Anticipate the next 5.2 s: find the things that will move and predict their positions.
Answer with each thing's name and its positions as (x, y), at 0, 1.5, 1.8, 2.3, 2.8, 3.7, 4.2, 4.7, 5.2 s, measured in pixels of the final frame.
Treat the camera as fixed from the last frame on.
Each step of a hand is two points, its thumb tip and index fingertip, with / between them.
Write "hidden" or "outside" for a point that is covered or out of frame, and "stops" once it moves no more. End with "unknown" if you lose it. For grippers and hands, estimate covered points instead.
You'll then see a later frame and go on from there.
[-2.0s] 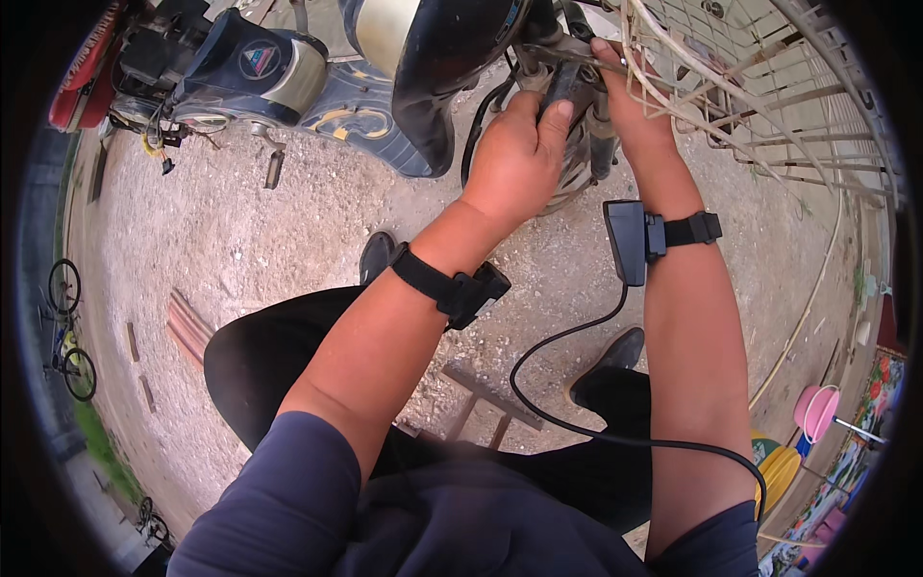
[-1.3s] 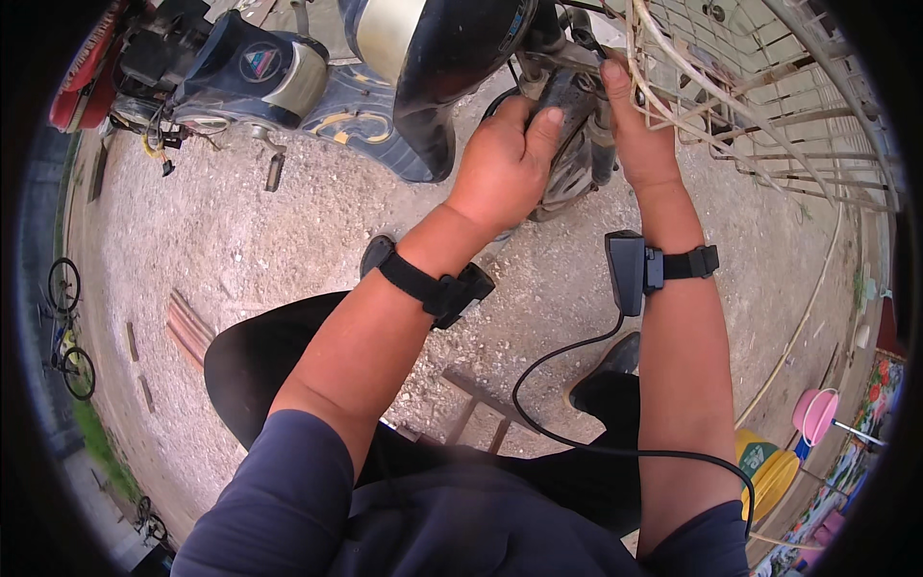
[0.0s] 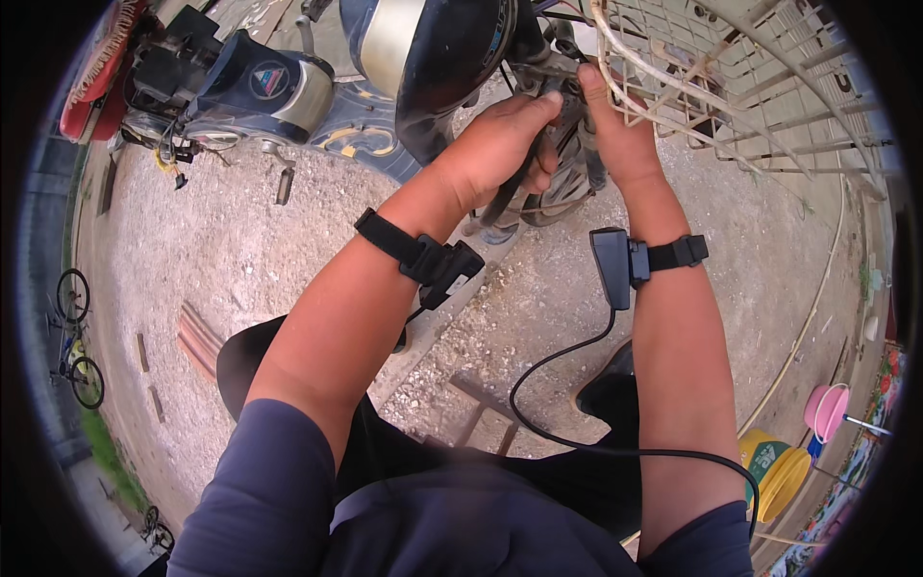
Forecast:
black U-shaped metal guard bar: (531, 144) (534, 135) (528, 136) (542, 140) (527, 134) (525, 170) (511, 180) (534, 215) (553, 228)
small silver socket tool: hidden hidden hidden hidden hidden hidden (543, 183) (567, 243) (584, 214)
left hand: (554, 96)/(553, 129) (566, 92)/(551, 116) (562, 95)/(547, 119) (571, 105)/(554, 123) (562, 90)/(546, 117) (564, 64)/(553, 92) (458, 199)/(491, 216) (515, 298)/(492, 287) (556, 277)/(522, 277)
right hand: (579, 76)/(582, 65) (569, 76)/(576, 67) (564, 72)/(575, 64) (572, 70)/(579, 65) (570, 76)/(581, 67) (476, 233)/(480, 229) (495, 149)/(484, 176) (567, 106)/(541, 142) (588, 78)/(563, 106)

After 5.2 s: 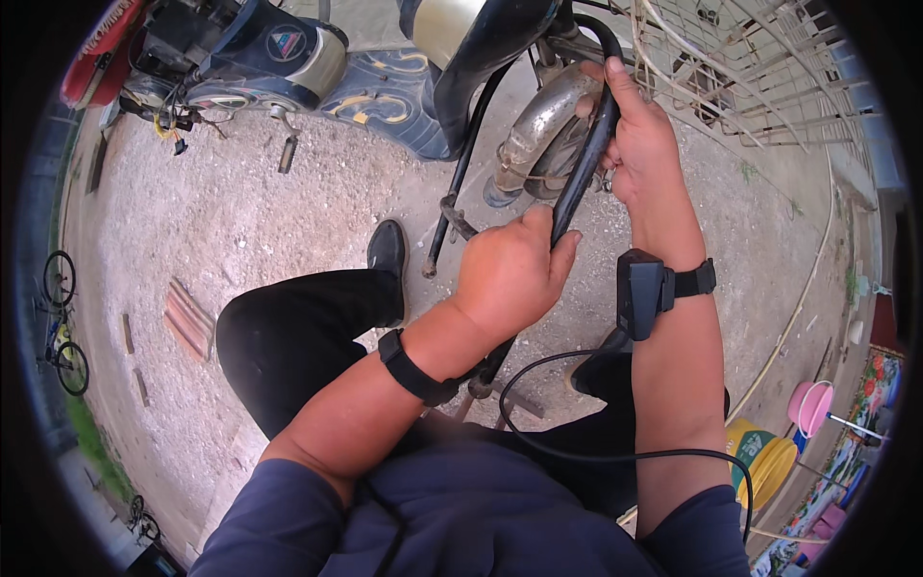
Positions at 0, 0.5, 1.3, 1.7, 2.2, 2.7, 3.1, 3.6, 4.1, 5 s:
black U-shaped metal guard bar: (574, 190) (586, 196) (590, 185) (587, 177) (584, 222) (590, 199) (573, 180) (570, 156) (556, 123) (541, 114)
small silver socket tool: (601, 180) (640, 103) (640, 100) (637, 106) (633, 113) (635, 137) (600, 176) (581, 195) (572, 157) (550, 151)
left hand: (574, 238)/(540, 238) (596, 228)/(560, 230) (593, 220)/(559, 220) (594, 207)/(555, 209) (493, 216)/(484, 234) (501, 211)/(509, 222) (487, 212)/(492, 212) (476, 174)/(477, 178) (471, 150)/(472, 152) (492, 158)/(498, 167)
right hand: (613, 59)/(586, 82) (591, 90)/(592, 80) (591, 86)/(593, 83) (586, 72)/(593, 77) (585, 100)/(587, 92) (588, 117)/(605, 82) (558, 156)/(588, 113) (540, 174)/(573, 128) (530, 139)/(540, 112) (507, 142)/(522, 130)

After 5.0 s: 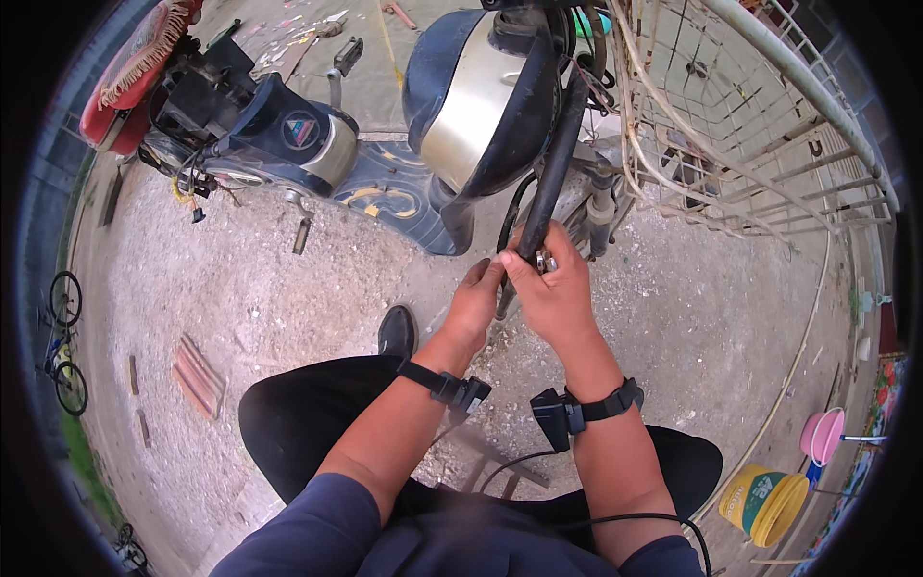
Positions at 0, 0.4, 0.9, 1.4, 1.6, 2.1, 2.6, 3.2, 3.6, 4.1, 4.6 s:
black U-shaped metal guard bar: (539, 216) (540, 213) (546, 197) (559, 174) (556, 169) (557, 163) (569, 162) (594, 166) (611, 165) (612, 154) (593, 165)
small silver socket tool: (547, 261) (546, 257) (622, 260) (608, 245) (594, 263) (567, 304) (554, 303) hidden hidden hidden hidden
left hand: (495, 257)/(501, 262) (543, 230)/(523, 196) (563, 201)/(560, 197) (578, 175)/(566, 167) (572, 172)/(559, 166) (572, 162)/(558, 158) (581, 165)/(565, 163) (595, 177)/(575, 170) (612, 184)/(590, 160) (620, 164)/(596, 169) (594, 163)/(571, 156)
right hand: (507, 255)/(521, 242) (513, 253)/(523, 231) (583, 248)/(580, 226) (578, 226)/(573, 202) (562, 248)/(559, 226) (518, 295)/(530, 267) (519, 279)/(517, 272) (520, 298)/(529, 280) (540, 304)/(558, 276) (543, 293)/(558, 270) (530, 294)/(547, 261)

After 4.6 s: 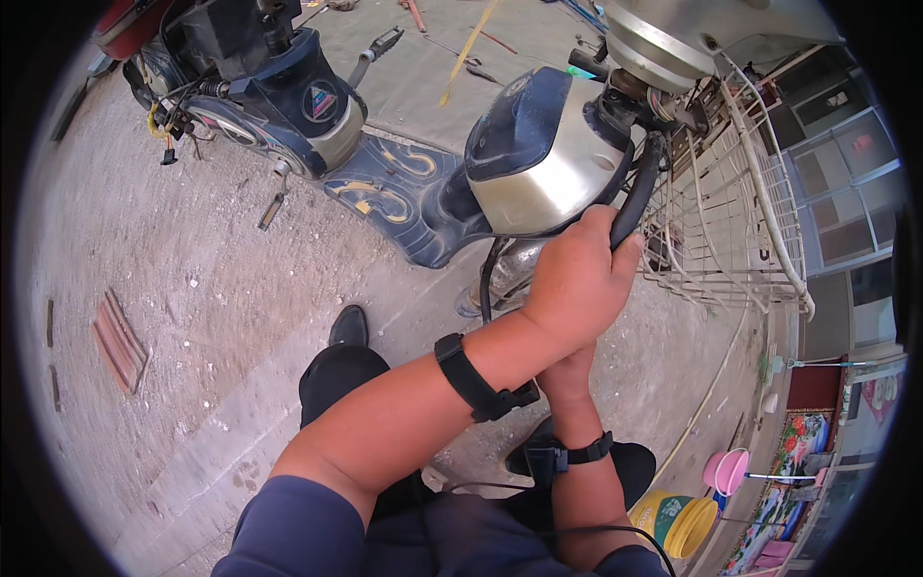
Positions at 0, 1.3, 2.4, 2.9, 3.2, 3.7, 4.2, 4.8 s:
black U-shaped metal guard bar: (617, 234) (592, 221) (568, 204) (547, 218) (539, 242) (500, 213) (489, 211) (507, 207)
small silver socket tool: hidden (802, 321) (790, 314) (778, 403) (549, 369) (453, 309) (455, 302) (467, 289)
white wire scooter basket: (721, 202) (726, 201) (728, 212) (712, 253) stops
left hand: (634, 240)/(611, 226) (619, 226)/(596, 224) (600, 204)/(575, 202) (604, 197)/(573, 194) (602, 195)/(571, 195) (593, 201)/(559, 191) (581, 205)/(546, 185) (570, 206)/(544, 182)
right hand: (529, 321)/(547, 296) (772, 272)/(801, 242) (765, 274)/(790, 259) (767, 350)/(782, 339) (530, 361)/(536, 345) (440, 305)/(454, 290) (443, 297)/(457, 284) (456, 286)/(467, 275)

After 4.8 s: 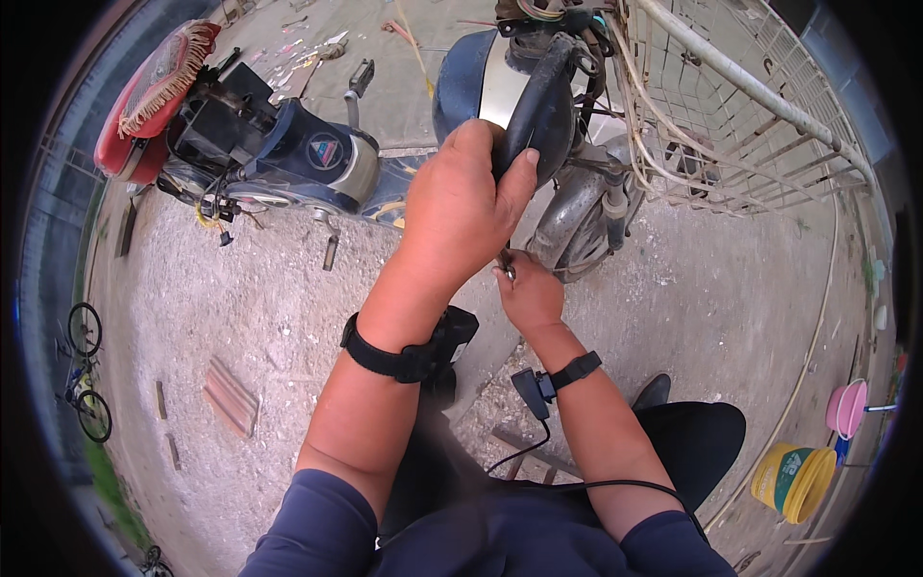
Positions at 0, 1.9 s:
black U-shaped metal guard bar: (499, 180) (519, 185)
left hand: (524, 157)/(492, 145) (533, 176)/(507, 149)

